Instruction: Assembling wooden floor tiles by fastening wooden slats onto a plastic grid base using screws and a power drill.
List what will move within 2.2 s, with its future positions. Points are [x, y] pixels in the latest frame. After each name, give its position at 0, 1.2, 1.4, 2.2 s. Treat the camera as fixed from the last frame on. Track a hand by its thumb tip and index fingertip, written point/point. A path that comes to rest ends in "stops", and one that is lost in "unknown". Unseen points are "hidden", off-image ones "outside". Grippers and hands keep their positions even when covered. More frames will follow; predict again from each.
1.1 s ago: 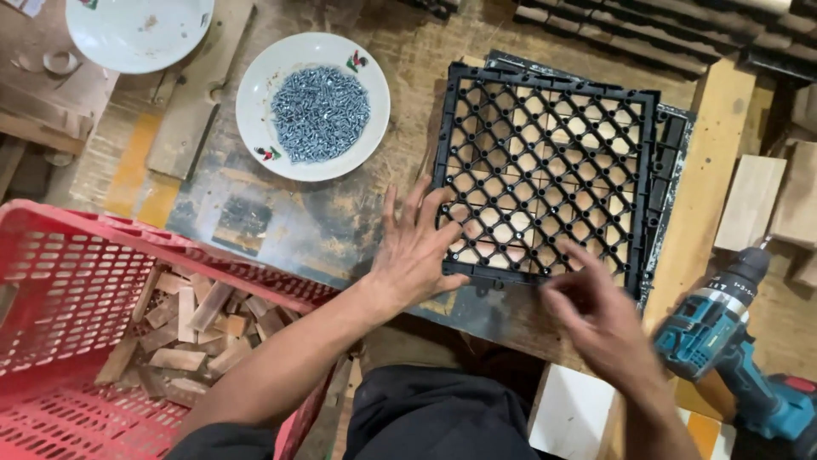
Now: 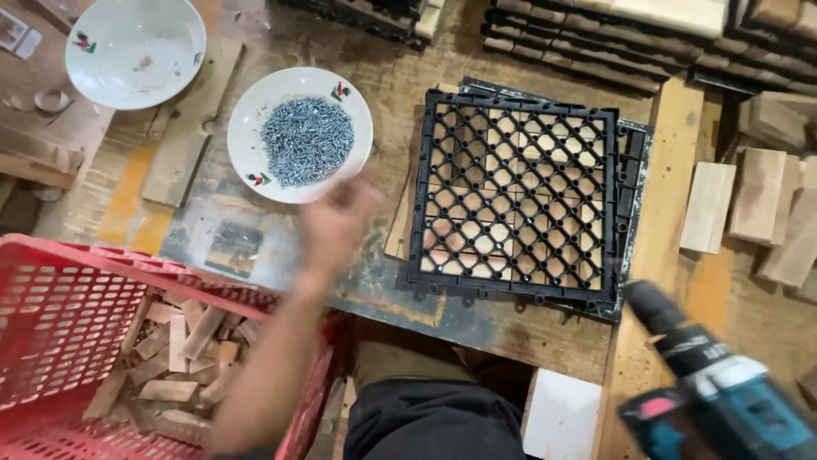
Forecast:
teal and black cordless drill: [725, 396] [619, 414] [634, 421] [653, 303]
small metal screw: hidden [490, 299] [492, 307] [501, 282]
left hand: [386, 192]/[383, 185] [476, 292]/[493, 297] [479, 301]/[496, 305] [481, 312]/[457, 257]
right hand: [714, 386]/[726, 371] [643, 442]/[640, 427] [677, 428]/[643, 417] [628, 344]/[633, 282]

